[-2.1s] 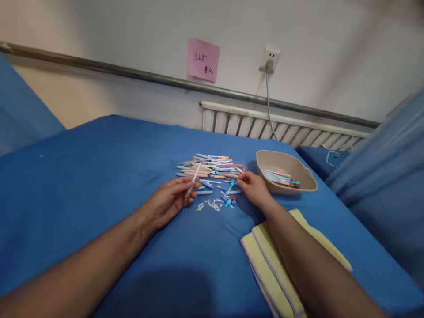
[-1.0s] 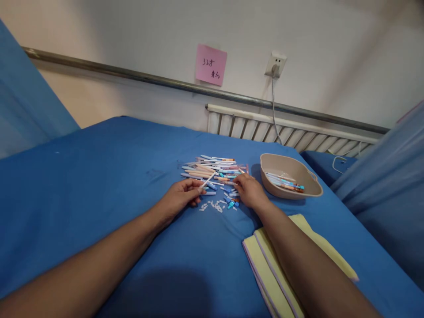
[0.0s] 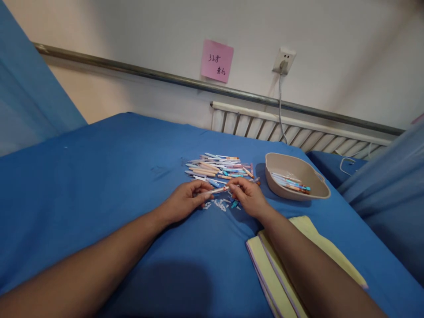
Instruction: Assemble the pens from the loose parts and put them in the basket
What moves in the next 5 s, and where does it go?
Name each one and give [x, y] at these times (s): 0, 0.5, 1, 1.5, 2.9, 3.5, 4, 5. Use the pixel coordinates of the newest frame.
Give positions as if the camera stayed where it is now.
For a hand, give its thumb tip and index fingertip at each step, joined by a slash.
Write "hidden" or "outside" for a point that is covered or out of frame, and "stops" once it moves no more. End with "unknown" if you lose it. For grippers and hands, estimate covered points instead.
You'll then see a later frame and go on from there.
pale peach pen barrel with refill: [213, 192] [215, 194] [216, 189] [214, 186] [218, 187] [213, 190] [280, 156] hidden
peach pen upper barrel: [226, 187] [230, 192] [228, 188] [226, 187] [231, 186] [223, 194] [288, 161] hidden
left hand: [214, 196]/[216, 193] [214, 198]/[214, 197] [211, 186]/[206, 192] [211, 188]/[209, 178] [213, 190]/[210, 193] [213, 194]/[212, 189] [214, 191]/[214, 186] [190, 166]/[189, 165]
right hand: [231, 187]/[227, 188] [227, 194]/[225, 193] [228, 190]/[227, 191] [229, 187]/[226, 188] [229, 187]/[227, 188] [221, 196]/[222, 197] [283, 162]/[282, 162] [232, 175]/[228, 173]

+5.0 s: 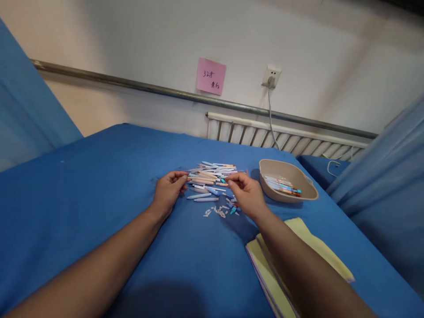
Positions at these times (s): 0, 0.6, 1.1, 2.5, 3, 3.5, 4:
left hand: [191, 176]/[189, 175] [182, 172]/[180, 171] [185, 180]/[185, 179] [185, 181]/[187, 180] [189, 184]/[190, 184] [188, 184]/[190, 184] [201, 211]/[205, 206]
right hand: [230, 183]/[227, 182] [220, 191]/[217, 191] [213, 195]/[212, 196] [236, 180]/[233, 178] [223, 190]/[219, 189] [227, 190]/[223, 189] [229, 194]/[229, 199]

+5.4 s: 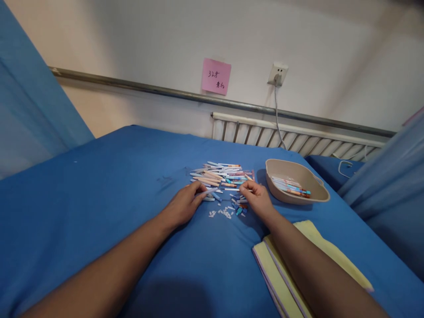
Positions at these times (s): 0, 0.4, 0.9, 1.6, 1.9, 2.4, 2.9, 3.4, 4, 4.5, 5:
light blue pen barrel: [206, 193] [208, 194] [211, 199] [183, 170] [186, 173] [184, 171] [186, 171] [204, 183] [207, 187] [222, 207] [224, 198]
white pen refill: [233, 189] [229, 194] [223, 200] [225, 202] stops
white pen refill: hidden hidden hidden hidden hidden hidden [223, 176] [232, 194] [234, 194] [231, 205] [232, 190]
left hand: [208, 194]/[208, 195] [210, 197]/[212, 195] [216, 203]/[217, 199] [184, 172]/[179, 173] [187, 174]/[183, 175] [184, 173]/[180, 174] [186, 172]/[184, 172] [203, 184]/[203, 183] [206, 189]/[206, 187] [225, 211]/[225, 211] [222, 203]/[222, 207]
right hand: [241, 188]/[242, 194] [236, 191]/[236, 196] [228, 198]/[223, 194] [235, 199]/[232, 200] [222, 196]/[220, 194] [218, 192]/[213, 191] [225, 192]/[226, 191] [240, 202]/[239, 203] [247, 198]/[243, 200] [234, 203]/[227, 194] [261, 185]/[242, 180]

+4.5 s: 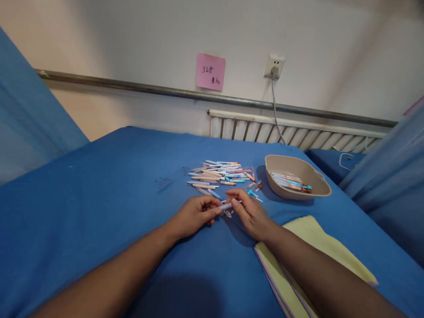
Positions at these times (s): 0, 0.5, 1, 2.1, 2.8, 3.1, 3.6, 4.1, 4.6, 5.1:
light blue pen barrel: [221, 208] [222, 198] [211, 192] [216, 189] [220, 198] [222, 202] [217, 202] [222, 200] [228, 201] [214, 196]
white pen refill: [230, 205] [231, 190] [217, 178] [224, 184] hidden hidden hidden hidden hidden hidden
light blue pen upper barrel: hidden hidden [249, 186] [247, 184] [239, 194] [233, 199] [237, 200] [238, 198] [237, 200] [220, 185]
left hand: [224, 211]/[225, 211] [220, 203]/[221, 207] [215, 195]/[214, 198] [214, 194]/[211, 195] [217, 199]/[214, 201] [219, 205]/[217, 205] [223, 209]/[220, 201] [217, 194]/[217, 201] [223, 206]/[225, 203] [219, 199]/[215, 198]
right hand: [233, 203]/[226, 194] [260, 184]/[241, 179] [251, 185]/[250, 186] [250, 189]/[247, 189] [248, 192]/[244, 196] [240, 196]/[237, 201] [233, 202]/[230, 202] [233, 200]/[230, 199] [229, 205]/[226, 199] [244, 201]/[243, 204]

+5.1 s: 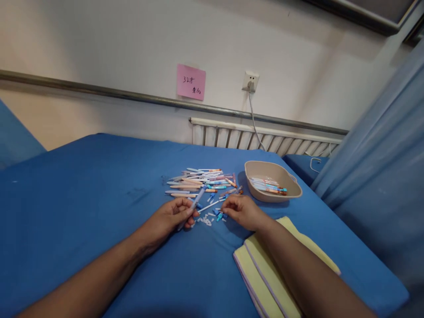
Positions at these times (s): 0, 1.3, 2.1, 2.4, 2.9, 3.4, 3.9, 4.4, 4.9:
light blue pen barrel: [192, 208] [181, 202] [184, 200] [188, 199] [194, 204] [191, 206] [191, 208] [192, 205] [195, 206]
light blue pen upper barrel: [199, 195] [189, 188] [191, 189] [195, 191] [202, 199] stops
left hand: [197, 210]/[194, 209] [185, 202]/[185, 200] [186, 203]/[187, 202] [189, 204]/[187, 204] [193, 210]/[192, 208] [193, 210]/[194, 210] [192, 211]/[195, 211] [193, 211]/[193, 209] [191, 212]/[194, 212]
right hand: [224, 210]/[223, 213] [238, 203]/[236, 204] [215, 200]/[208, 196] [213, 200]/[211, 198] [220, 194]/[218, 193] [221, 195]/[216, 193] [221, 195]/[215, 191] [220, 194]/[215, 191] [215, 195]/[213, 195]

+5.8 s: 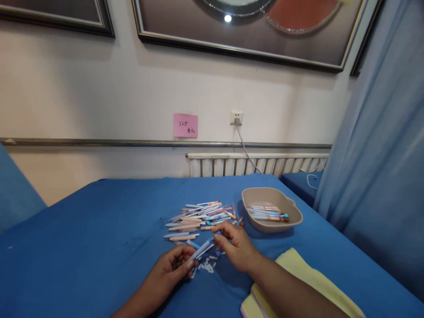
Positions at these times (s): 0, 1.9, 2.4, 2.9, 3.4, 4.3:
light blue pen barrel: [199, 251] [269, 201] [270, 202] hidden hidden hidden
white pen refill: [206, 251] [206, 251] [206, 251] [206, 251] [207, 256] [208, 260]
light blue pen upper barrel: [207, 243] [275, 201] [276, 202] hidden hidden hidden
small blue pen topper: [215, 236] [282, 202] [283, 202] hidden hidden hidden
left hand: [200, 261]/[199, 260] [262, 204]/[263, 204] [263, 203]/[265, 202] [193, 218]/[191, 218] [176, 236]/[176, 234] [177, 263]/[179, 260]
right hand: [216, 237]/[212, 234] [201, 265]/[190, 250] unknown

